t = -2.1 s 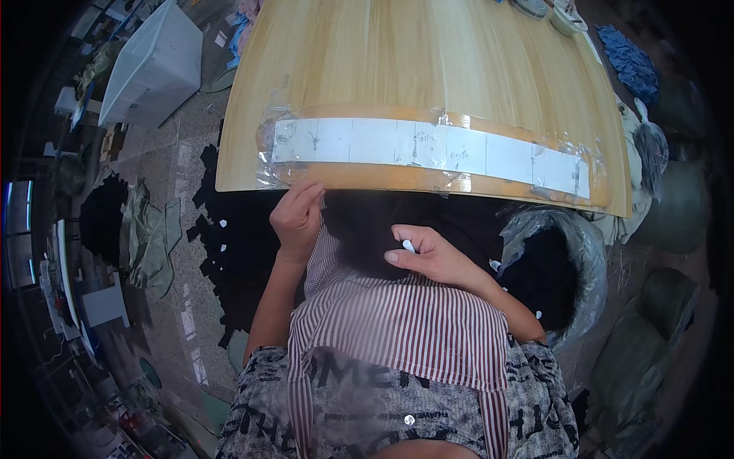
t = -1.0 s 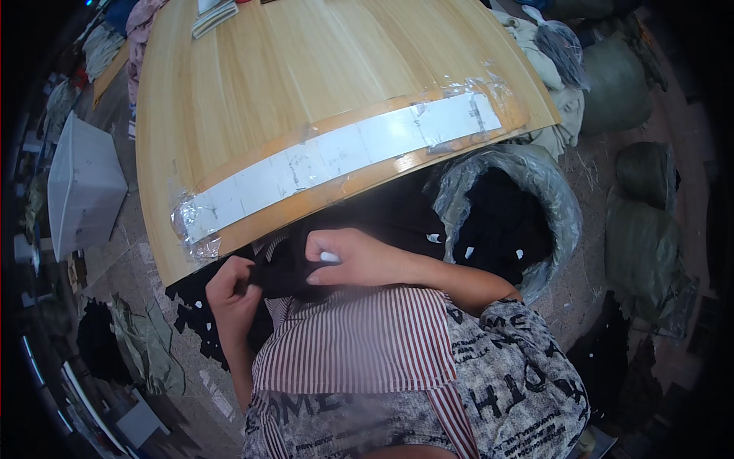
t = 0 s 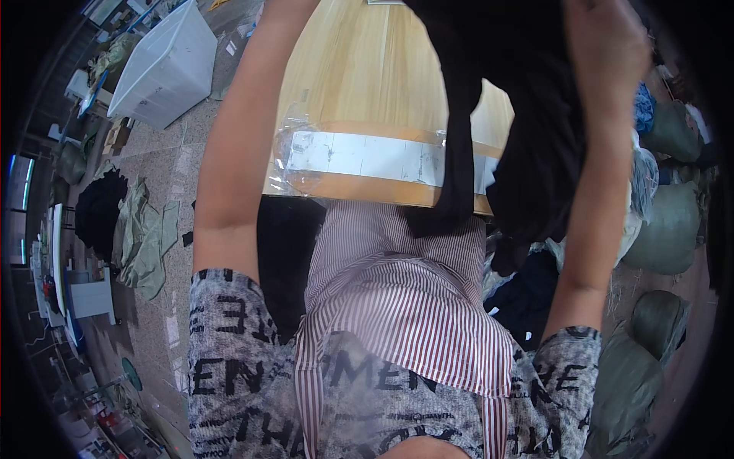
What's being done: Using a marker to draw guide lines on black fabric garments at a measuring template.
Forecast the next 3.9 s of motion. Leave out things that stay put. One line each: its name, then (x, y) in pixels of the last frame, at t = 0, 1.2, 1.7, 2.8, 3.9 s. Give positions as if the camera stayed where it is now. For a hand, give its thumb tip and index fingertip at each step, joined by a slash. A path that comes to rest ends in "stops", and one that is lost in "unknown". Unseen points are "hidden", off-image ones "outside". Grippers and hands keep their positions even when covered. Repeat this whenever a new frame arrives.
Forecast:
white marker pen: hidden hidden (429, 165) (376, 151) hidden
black garment: (510, 103) (433, 132) (438, 133) (431, 129) (255, 308)
left hand: outside (370, 185)/(373, 167) (416, 217)/(415, 170) (419, 204)/(415, 177) (290, 361)/(287, 360)
right hand: outside (433, 177)/(424, 168) (424, 156)/(419, 161) (364, 156)/(369, 151) (539, 191)/(531, 191)

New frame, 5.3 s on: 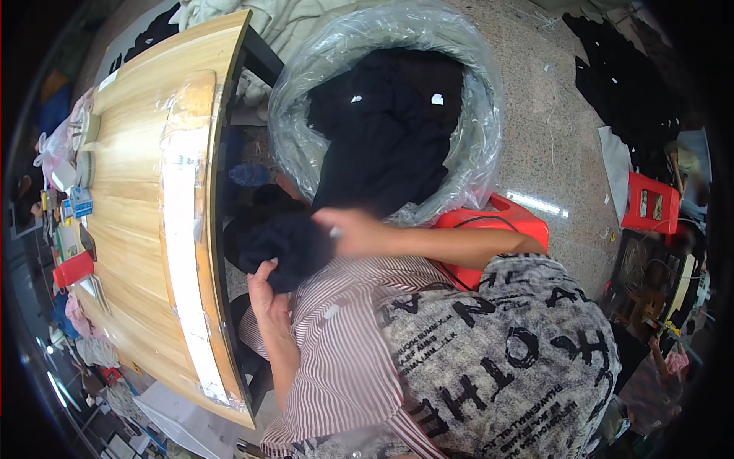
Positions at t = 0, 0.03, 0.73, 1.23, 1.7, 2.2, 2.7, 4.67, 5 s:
white marker pen: (334, 232) (347, 215) (262, 400) hidden hidden hidden (323, 116) (296, 268) (309, 211)
navy garment: (287, 247) (289, 242) (291, 257) (298, 267) (294, 271) (294, 287) (271, 304) hidden hidden
navy garment: hidden hidden (381, 114) (360, 123) (350, 118) (363, 125) (351, 134) (333, 258) (333, 258)
left hand: (273, 260)/(267, 245) (273, 261)/(266, 245) (274, 269)/(236, 253) (274, 387)/(261, 393) (268, 334)/(252, 325) (256, 364)/(264, 371) (272, 342)/(260, 339) (253, 376)/(236, 369) (231, 374)/(221, 370)
right hand: (326, 245)/(311, 225) (339, 225)/(330, 204) (259, 407)/(258, 391) (360, 170)/(364, 150) (385, 80)/(368, 87) (391, 129)/(408, 115) (319, 137)/(325, 131) (293, 283)/(290, 280) (301, 225)/(300, 226)

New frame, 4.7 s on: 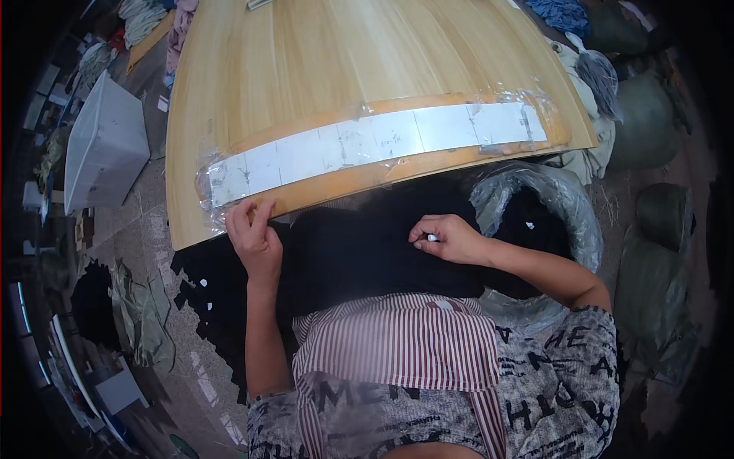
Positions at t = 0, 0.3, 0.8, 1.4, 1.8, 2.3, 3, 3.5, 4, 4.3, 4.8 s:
white marker pen: (431, 238) (470, 228) (467, 219) (467, 227) (523, 250) (514, 241) (491, 263) (528, 246) (507, 228) (541, 230) (644, 235)
navy garment: hidden hidden hidden (522, 244) (510, 248) (533, 239) (462, 232) (522, 210) (373, 262) (453, 260) (453, 260)
navy garment: hidden hidden hidden hidden hidden hidden hidden hidden (490, 248) (488, 258) (625, 208)
left hand: (260, 227)/(268, 203) (267, 200)/(272, 185) (266, 141)/(272, 131) (259, 131)/(260, 119) (344, 218)/(353, 208) (367, 220)/(375, 208) (425, 197)/(411, 193) (479, 154)/(467, 129) (207, 214)/(207, 210) (207, 277)/(199, 272) (424, 176)/(432, 166)
right hand: (414, 240)/(411, 234) (453, 224)/(451, 224) (449, 216)/(450, 219) (456, 219)/(454, 220) (518, 241)/(524, 251) (503, 232)/(510, 244) (483, 260)/(494, 248) (503, 279)/(503, 255) (500, 229)/(507, 228) (488, 242)/(489, 242) (680, 173)/(676, 182)

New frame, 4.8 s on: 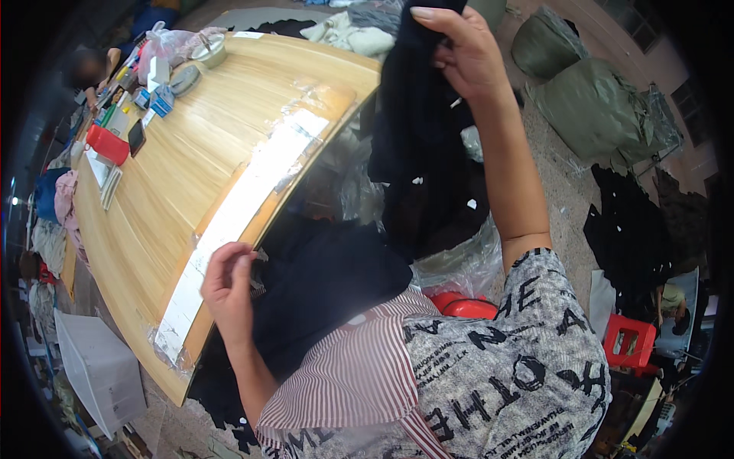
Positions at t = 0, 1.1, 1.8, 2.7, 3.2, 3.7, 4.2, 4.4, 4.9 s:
white marker pen: (455, 102) (369, 119) (455, 193) (422, 215) (485, 154) (560, 138) (415, 231) (431, 210) (460, 169)
navy garment: (419, 103) (292, 333) (305, 247) stops
dark brown-black garment: (437, 186) (437, 186) (444, 184) (372, 255) (380, 240) (369, 216) (319, 240) (346, 258) (391, 263)
dark brown-black garment: hidden hidden hidden (470, 200) (463, 195) (505, 172) (480, 197) stops
left hand: (241, 258)/(240, 247) (257, 353)/(243, 347) (226, 321)/(230, 323) (331, 294)/(337, 258) (325, 294)/(331, 280) (263, 272)/(272, 251) (255, 266)/(262, 245) (302, 303)/(310, 292) (358, 334)/(360, 326)
right hand: (425, 7)/(432, 18) (361, 140)/(358, 136) (431, 198)/(436, 201) (407, 214)/(412, 213) (468, 146)/(472, 155) (551, 120)/(545, 127) (410, 235)/(412, 230) (418, 210)/(418, 207) (438, 166)/(436, 162)

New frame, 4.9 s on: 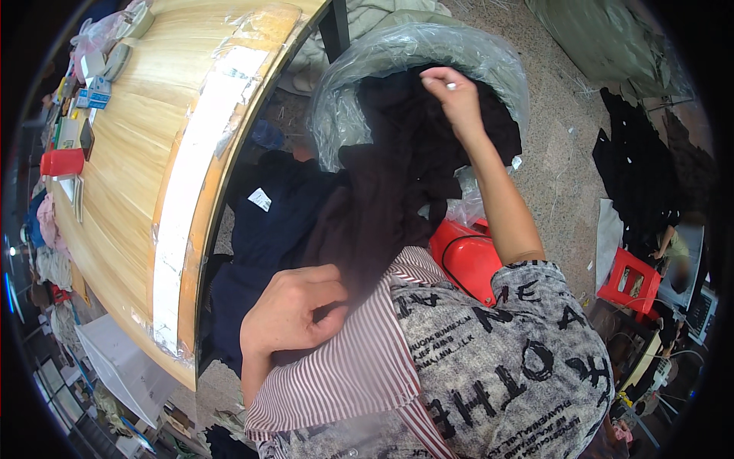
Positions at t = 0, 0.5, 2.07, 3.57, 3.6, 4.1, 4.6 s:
white marker pen: (451, 86) hidden (299, 23) (177, 427) (166, 407) (299, 214) hidden
dark brown-black garment: (367, 218) (358, 237) (344, 213) hidden hidden hidden hidden
dark brown-black garment: (482, 120) (482, 120) (461, 100) (265, 214) (264, 209) (280, 288) (301, 255)
dark brown-black garment: hidden hidden hidden (434, 125) (434, 125) (434, 125) (407, 129)
left hand: (335, 312)/(335, 303) (318, 327)/(310, 288) (242, 217)/(201, 186) (188, 341)/(174, 329) (190, 345)/(176, 334) (221, 390)/(208, 391) (213, 339)/(201, 329)
right hand: (422, 84)/(419, 78) (373, 161)/(378, 159) (258, 73)/(245, 59) (179, 441)/(176, 417) (166, 428)/(166, 403) (281, 226)/(281, 216) (404, 96)/(418, 106)

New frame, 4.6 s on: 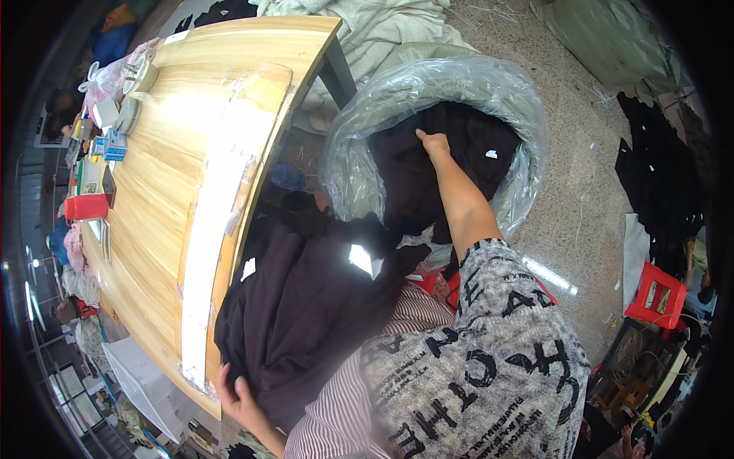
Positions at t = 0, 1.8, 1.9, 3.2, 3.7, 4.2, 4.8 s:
white marker pen: hidden hidden hidden (434, 105) (376, 149) (278, 234) hidden
dark brown-black garment: (424, 166) (408, 169) (408, 170) (392, 164) (403, 160) (307, 173) (289, 345)
dark brown-black garment: hidden hidden hidden hidden hidden (446, 197) (410, 170)
left hand: (236, 379)/(226, 370) (284, 310)/(279, 288) (284, 311)/(279, 289) (274, 330)/(267, 311) (276, 327)/(270, 309) (258, 312)/(235, 287) (250, 395)/(246, 388)
right hand: (420, 131)/(435, 139) (473, 218)/(473, 225) (474, 218)/(475, 223) (415, 114)/(414, 111) (458, 170)/(463, 176) (278, 250)/(283, 244) (396, 167)/(412, 147)

